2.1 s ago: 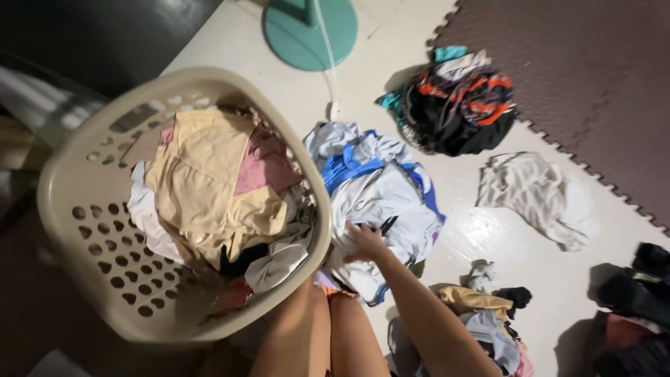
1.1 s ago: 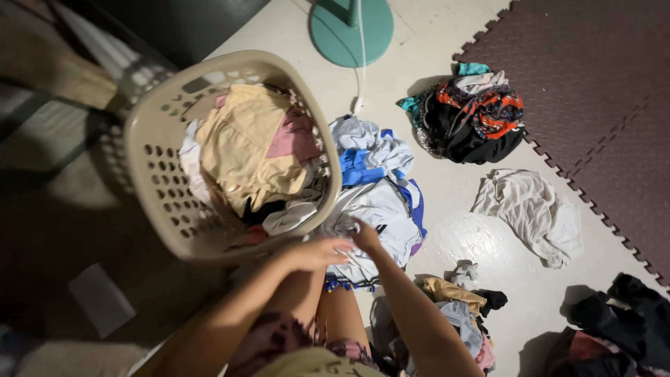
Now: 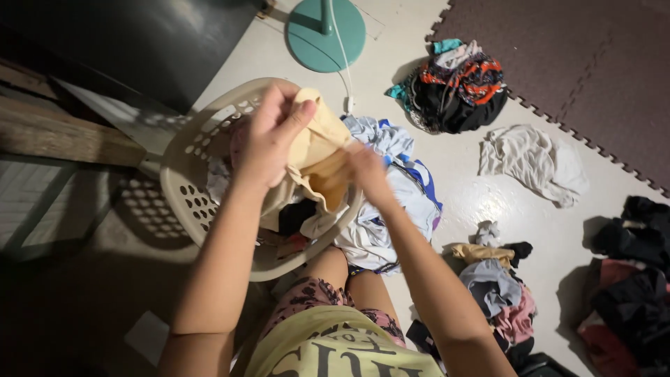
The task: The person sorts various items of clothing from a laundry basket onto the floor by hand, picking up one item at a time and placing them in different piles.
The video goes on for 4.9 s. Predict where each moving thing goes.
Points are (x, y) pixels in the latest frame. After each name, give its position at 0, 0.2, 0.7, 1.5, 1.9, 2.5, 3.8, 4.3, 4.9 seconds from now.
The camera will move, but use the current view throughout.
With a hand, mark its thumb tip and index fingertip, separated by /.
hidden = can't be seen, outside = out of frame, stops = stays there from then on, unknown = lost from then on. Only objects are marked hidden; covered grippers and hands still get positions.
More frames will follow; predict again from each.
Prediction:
pale yellow garment: (317, 152) (402, 131) (427, 166) (407, 182) stops
dusty pink garment: (239, 138) (239, 138) (273, 138) (416, 150) (422, 204) (426, 226) stops
small black garment: (295, 217) (295, 217) (295, 217) (295, 217) (295, 217) (317, 201) (529, 309) (516, 314) (516, 314)
off-white garment: (322, 222) (322, 222) (322, 222) (322, 222) (322, 222) (322, 222) (322, 222) (322, 222) (326, 173)
left hand: (311, 103)/(308, 103) (417, 132)/(411, 82) (310, 148)/(306, 135) (396, 101)/(403, 98) (308, 157)/(302, 151) (311, 215)/(300, 188) (483, 286)/(481, 278) (369, 175)/(375, 170) (299, 140)/(296, 142)
right hand: (346, 150)/(344, 149) (423, 149)/(429, 113) (457, 155)/(473, 140) (445, 142)/(437, 142) (455, 177)/(453, 179) (373, 174)/(370, 169) (515, 304)/(527, 316) (423, 203)/(425, 193) (372, 192)/(375, 180)

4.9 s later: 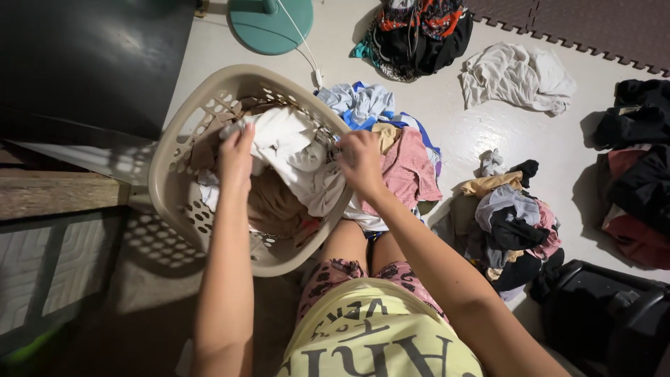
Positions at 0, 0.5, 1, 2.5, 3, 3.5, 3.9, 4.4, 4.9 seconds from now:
off-white garment: (293, 152) (313, 104) (380, 95) (549, 69) stops
gray-blue underwear: hidden hidden (301, 127) (301, 127) (295, 135) (504, 149) (512, 206) (518, 210) (518, 210)
black and white patterned garment: hidden hidden (262, 152) (262, 152) (262, 152) (262, 152) (262, 152) (265, 149) (292, 143)
left hand: (253, 128)/(254, 131) (313, 157)/(278, 82) (387, 112)/(378, 85) (324, 159)/(303, 147) (304, 150)/(297, 137) (454, 172)/(466, 142) (471, 200)/(476, 188) (311, 155)/(291, 132) (317, 126)/(317, 122)
right hand: (340, 156)/(339, 143) (348, 88)/(333, 79) (395, 167)/(419, 109) (373, 140)/(371, 135) (323, 159)/(319, 152) (458, 153)/(458, 147) (526, 213)/(544, 217) (393, 171)/(393, 163) (344, 183)/(356, 141)

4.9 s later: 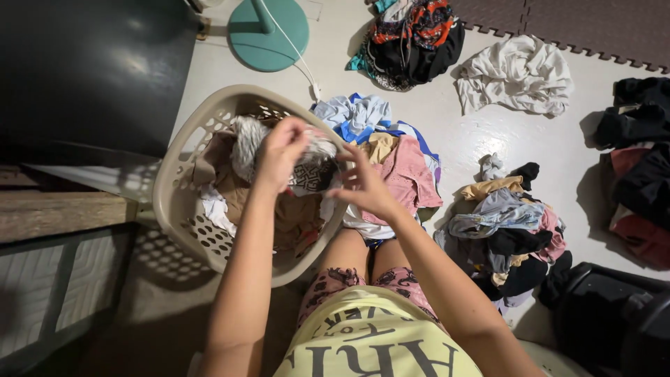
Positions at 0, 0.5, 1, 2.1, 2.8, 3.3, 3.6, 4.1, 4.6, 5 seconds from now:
black and white patterned garment: (283, 157) (434, 115) (388, 130) (404, 50) stops
brown shorts: (288, 215) (288, 215) (288, 215) (261, 178) (261, 169) (341, 199) (306, 199) (353, 183) (366, 180) (448, 134)
left hand: (306, 140)/(305, 136) (321, 174)/(310, 146) (435, 161)/(433, 140) (271, 190)/(266, 188) (300, 171)/(307, 164) (300, 166)/(296, 142) (318, 208)/(318, 195) (310, 203)/(309, 205) (288, 196)/(304, 159) (365, 166)/(384, 111)
right hand: (335, 194)/(345, 152) (547, 78)/(525, 76) (412, 167)/(414, 142) (385, 129)/(378, 127) (323, 159)/(320, 157) (429, 176)/(416, 178) (389, 161)/(387, 156) (421, 139)/(426, 127) (426, 183)/(443, 137) (505, 134)/(585, 106)

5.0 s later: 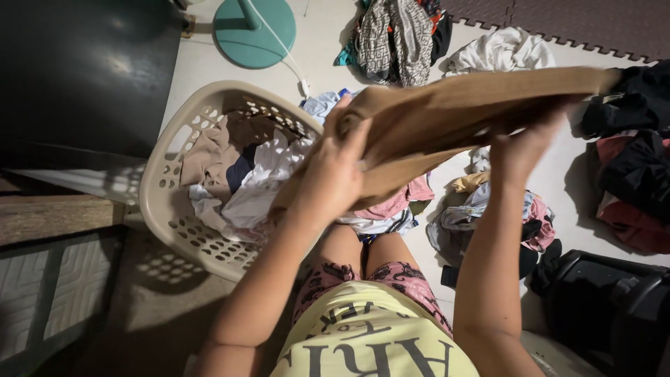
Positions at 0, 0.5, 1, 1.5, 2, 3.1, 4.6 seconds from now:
brown shorts: (440, 120) (446, 134) (418, 143) (425, 130) (397, 148) (359, 24) (359, 24)
white shirt: (264, 183) (264, 183) (264, 183) (264, 183) (264, 183) (261, 165) (518, 56)
left hand: (357, 155)/(373, 98) (385, 155)/(382, 113) (385, 168)/(394, 117) (399, 179)/(389, 120) (372, 146)/(368, 125) (290, 135)/(290, 121) (363, 132)/(357, 116)
right hand: (497, 120)/(575, 90) (484, 141)/(524, 103) (427, 173)/(487, 113) (465, 128)/(463, 113) (416, 193)/(448, 137) (311, 173)/(310, 149) (503, 89)/(497, 88)

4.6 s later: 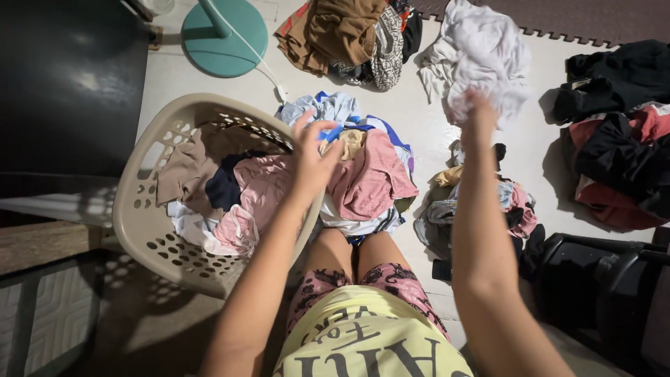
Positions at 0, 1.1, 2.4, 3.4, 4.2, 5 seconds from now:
light pink ribbed garment: (256, 199) (271, 173) (434, 121) (348, 155) (315, 127) (377, 149)
light blue floral underwear: hidden hidden hidden hidden (391, 146) (509, 215)
left hand: (340, 144)/(333, 128) (273, 137)/(281, 131) (304, 187)/(297, 169) (310, 132)/(323, 136) (263, 111)/(285, 98) (372, 145)/(376, 139)
right hand: (475, 92)/(469, 91) (295, 172)/(287, 155) (547, 85)/(522, 69) (410, 112)/(407, 129) (415, 154)/(409, 158) (458, 193)/(459, 186)

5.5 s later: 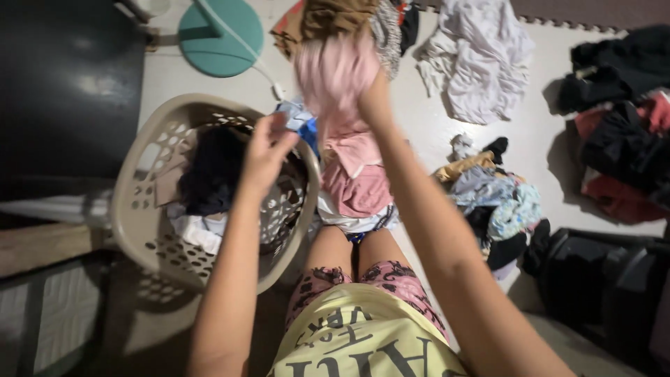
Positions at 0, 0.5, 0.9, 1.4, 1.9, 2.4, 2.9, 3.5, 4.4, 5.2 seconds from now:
light pink ribbed garment: (337, 89) (347, 30) (341, 37) stops
navy garment: (213, 171) (221, 166) (256, 167) (353, 76) (361, 153) stops
small whitish underwear: hidden (249, 208) (249, 208) (249, 208) (282, 197) (305, 140) (499, 181) (492, 190) stops
small gray garment: hidden hidden hidden hidden hidden hidden (278, 217) (278, 217) (327, 153) (457, 175)
left hand: (292, 138)/(286, 121) (253, 184)/(242, 172) (253, 147)/(244, 143) (255, 149)/(247, 145) (284, 203)/(278, 204) (307, 139)/(317, 134) (445, 201)/(450, 176) (282, 165)/(283, 166) (368, 146)/(360, 135) (452, 179)/(439, 174)
right hand: (353, 94)/(359, 71) outside (283, 155)/(266, 120) (383, 53)/(383, 33) (359, 169)/(363, 159) (329, 152)/(324, 134) (525, 177)/(538, 167) (380, 161)/(376, 153) (358, 167)/(354, 148) (450, 213)/(462, 171)

